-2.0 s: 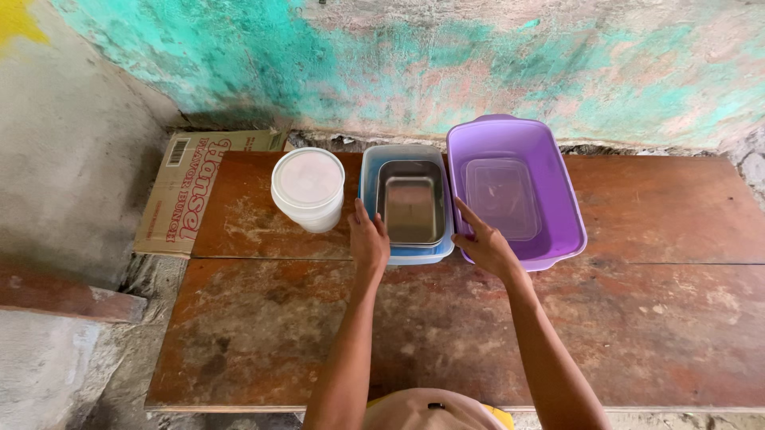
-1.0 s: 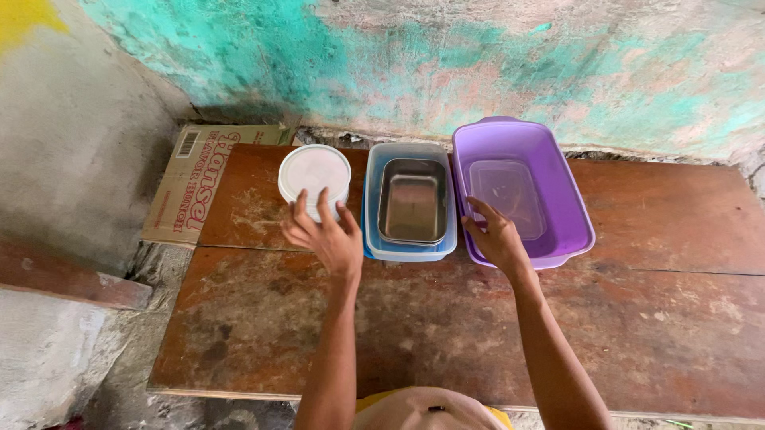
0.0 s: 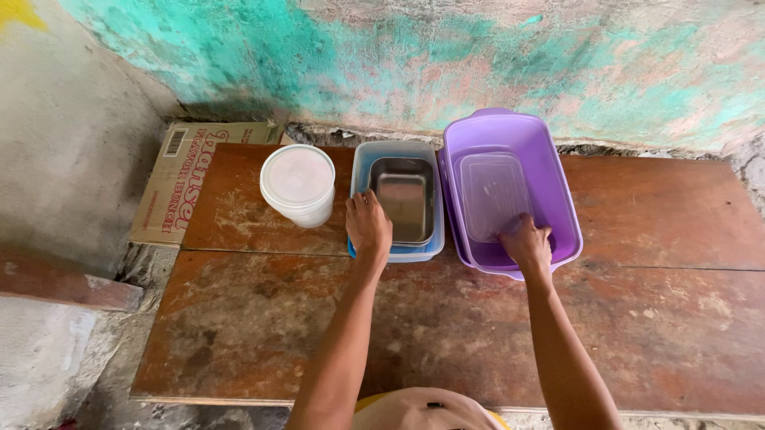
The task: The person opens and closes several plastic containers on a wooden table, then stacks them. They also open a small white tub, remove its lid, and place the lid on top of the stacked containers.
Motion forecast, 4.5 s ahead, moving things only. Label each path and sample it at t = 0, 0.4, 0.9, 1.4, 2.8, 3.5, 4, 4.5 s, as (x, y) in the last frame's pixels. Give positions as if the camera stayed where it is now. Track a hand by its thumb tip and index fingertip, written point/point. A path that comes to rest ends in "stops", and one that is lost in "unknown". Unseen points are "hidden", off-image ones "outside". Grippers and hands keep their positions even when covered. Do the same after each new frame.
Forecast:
rectangular steel container: (402, 199) (408, 200) (408, 196) (394, 176) (431, 173) (422, 178) (420, 179) (428, 177)
clear plastic lid: (494, 195) (495, 193) (496, 187) (504, 182) (430, 173) (418, 177) (418, 179) (425, 175)
left hand: (374, 208)/(367, 191) (376, 200)/(370, 195) (381, 195)/(370, 192) (366, 188)/(357, 188) (393, 179)/(381, 165) (403, 195)/(375, 168) (402, 195)/(375, 167) (407, 194)/(385, 180)
right hand: (494, 233)/(525, 210) (502, 229)/(537, 204) (511, 219)/(546, 204) (538, 191)/(544, 197) (421, 227)/(431, 216) (414, 243)/(421, 221) (467, 197)/(457, 206) (471, 199)/(457, 202)

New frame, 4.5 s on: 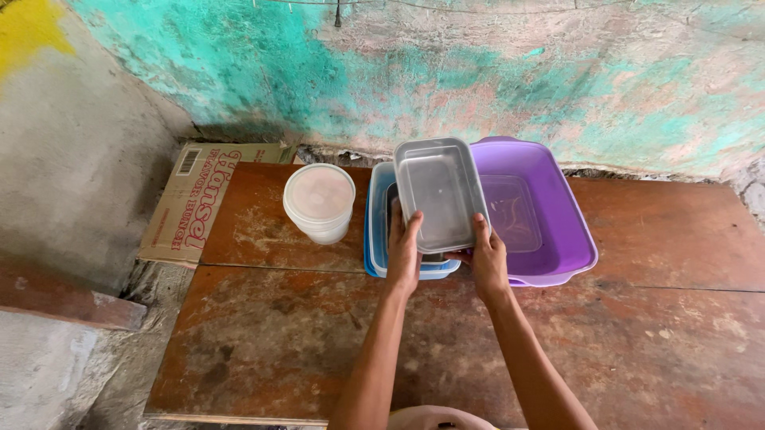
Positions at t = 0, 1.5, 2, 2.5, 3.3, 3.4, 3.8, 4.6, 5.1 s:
rectangular steel container: (440, 196) (441, 207) (437, 207) (444, 213) (442, 234) (439, 234) (444, 239) (453, 247) (458, 237)
clear plastic lid: (440, 193) (441, 205) (437, 204) (443, 212) (441, 233) (439, 233) (444, 238) (453, 245) (458, 236)
left hand: (420, 212)/(397, 199) (405, 212)/(412, 212) (399, 215)/(414, 230) (405, 215)/(401, 210) (410, 200)/(415, 206) (410, 197)/(411, 198) (418, 202)/(416, 223) (426, 206)/(423, 231) (438, 221)/(431, 233)
right hand: (482, 217)/(467, 221) (476, 217)/(467, 221) (476, 214)/(463, 222) (476, 207)/(477, 212) (487, 199)/(475, 212) (484, 196)/(475, 208) (493, 194)/(475, 202) (475, 205)/(474, 229) (492, 196)/(484, 215)

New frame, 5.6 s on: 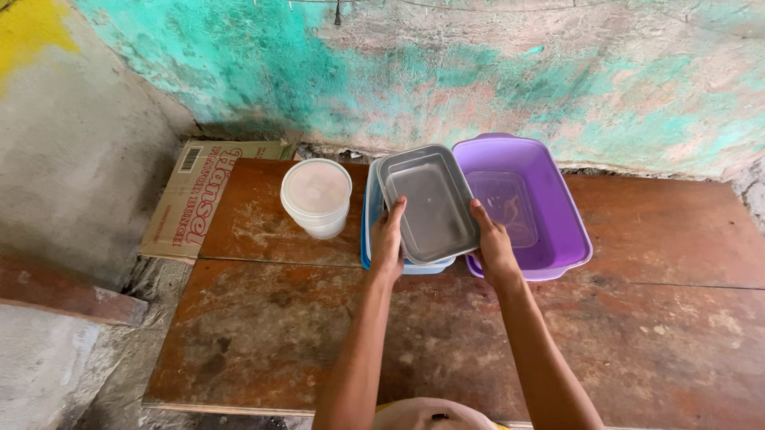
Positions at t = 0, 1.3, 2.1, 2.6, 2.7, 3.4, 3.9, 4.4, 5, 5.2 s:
rectangular steel container: (429, 204) (620, 198) (630, 267) stops
clear plastic lid: (429, 202) (621, 196) (631, 266) stops
rectangular steel container: (393, 195) (393, 195) (393, 195) (393, 195) (393, 195) (393, 195) (393, 195) (413, 218) stops
left hand: (401, 199)/(404, 202) (421, 217)/(429, 217) (406, 222)/(410, 223) (401, 215)/(395, 210) (399, 213)/(389, 206) (392, 233)/(384, 218) (393, 234)/(379, 217) (392, 235)/(379, 218) (394, 225)/(379, 214) (394, 221)/(377, 207)
right hand: (478, 206)/(463, 220) (665, 232)/(655, 232) (660, 294)/(656, 304) (641, 248)/(678, 249) (615, 228)/(643, 218) (474, 249)/(478, 237) (474, 241)/(483, 235) (477, 246)/(496, 224) (490, 243)/(504, 224) (500, 239)/(523, 219)

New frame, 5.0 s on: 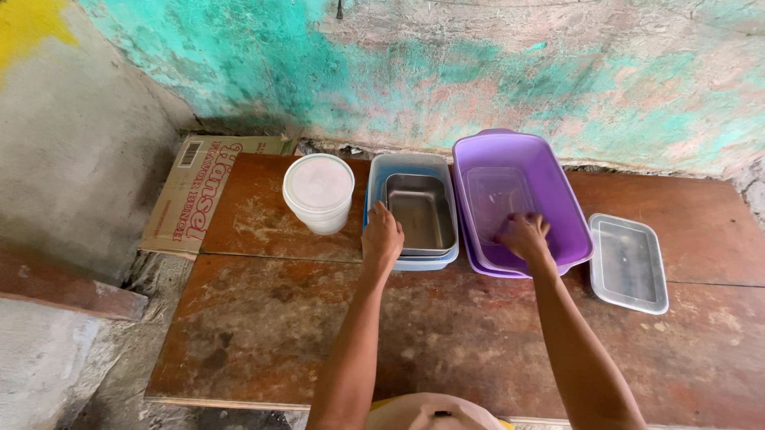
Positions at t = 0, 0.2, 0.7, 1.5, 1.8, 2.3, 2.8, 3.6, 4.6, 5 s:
rectangular steel container: (420, 213) (420, 211) (419, 207) (423, 191) (442, 189) (445, 190) (461, 192) (458, 190) (460, 192) (465, 201)
clear plastic lid: (500, 205) (498, 205) (500, 204) (496, 180) (481, 171) (450, 184) (462, 190) (457, 187) (459, 190) (465, 199)
left hand: (396, 220)/(381, 209) (396, 216)/(379, 202) (396, 217)/(379, 203) (404, 203)/(386, 190) (424, 193)/(406, 178) (422, 201)/(403, 187) (415, 198)/(423, 186) (425, 201)/(416, 180) (431, 212)/(416, 186) (442, 221)/(424, 186)
right hand: (492, 239)/(506, 219) (501, 235)/(524, 215) (534, 230)/(543, 209) (529, 193)/(531, 190) (491, 180)/(495, 178) (435, 206)/(446, 186) (494, 193)/(492, 178) (492, 191)/(497, 174) (503, 191)/(500, 172) (505, 187)/(507, 174)

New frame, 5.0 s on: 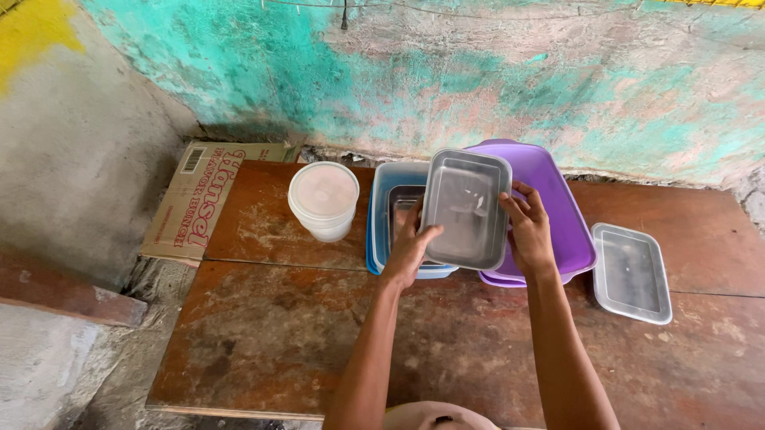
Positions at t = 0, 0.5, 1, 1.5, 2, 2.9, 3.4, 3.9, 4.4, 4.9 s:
rectangular steel container: (466, 209) (465, 206) (458, 198) (444, 186) (445, 178) (464, 190) (459, 202) (453, 206) (464, 219) (456, 231)
clear plastic lid: (466, 208) (465, 205) (458, 197) (444, 183) (445, 175) (464, 188) (459, 200) (453, 204) (464, 218) (456, 230)
left hand: (443, 229)/(426, 194) (433, 214)/(434, 201) (430, 208)/(434, 203) (416, 198)/(418, 187) (415, 195)/(422, 188) (436, 229)/(440, 213) (412, 205)/(425, 208) (410, 206)/(421, 215) (420, 208)/(423, 206) (416, 196)/(425, 213)
right hand: (506, 196)/(508, 183) (504, 192)/(501, 185) (494, 202)/(487, 199) (479, 209)/(480, 198) (473, 208)/(470, 196) (505, 195)/(496, 199) (501, 205)/(492, 212) (499, 199)/(485, 202) (505, 198)/(500, 207) (503, 197)/(482, 198)

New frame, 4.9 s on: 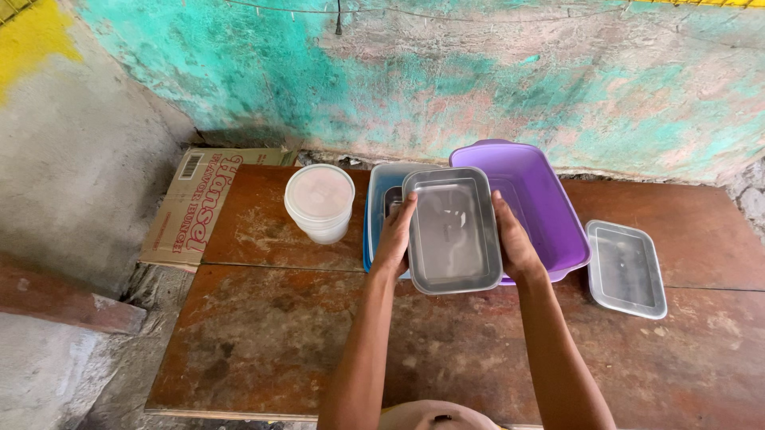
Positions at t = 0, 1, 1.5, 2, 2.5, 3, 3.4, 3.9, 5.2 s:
rectangular steel container: (452, 231) (464, 248) (458, 254) (452, 236) (448, 223) (452, 214) (452, 216) (450, 191) (649, 263)
clear plastic lid: (452, 229) (464, 247) (458, 253) (452, 234) (448, 222) (452, 213) (452, 214) (450, 188) (651, 259)
left hand: (411, 196)/(421, 213) (440, 208)/(446, 213) (431, 194)/(437, 212) (406, 181)/(413, 215) (409, 189)/(415, 212) (434, 218)/(432, 225) (432, 219)/(432, 223) (411, 202)/(418, 207) (424, 215)/(423, 214)
right hand: (497, 197)/(477, 198) (487, 195)/(494, 197) (475, 197)/(477, 206) (462, 220)/(473, 201) (459, 218)/(467, 207) (490, 192)/(478, 202) (493, 193)/(479, 205) (488, 214)/(482, 212) (695, 298)/(678, 301)

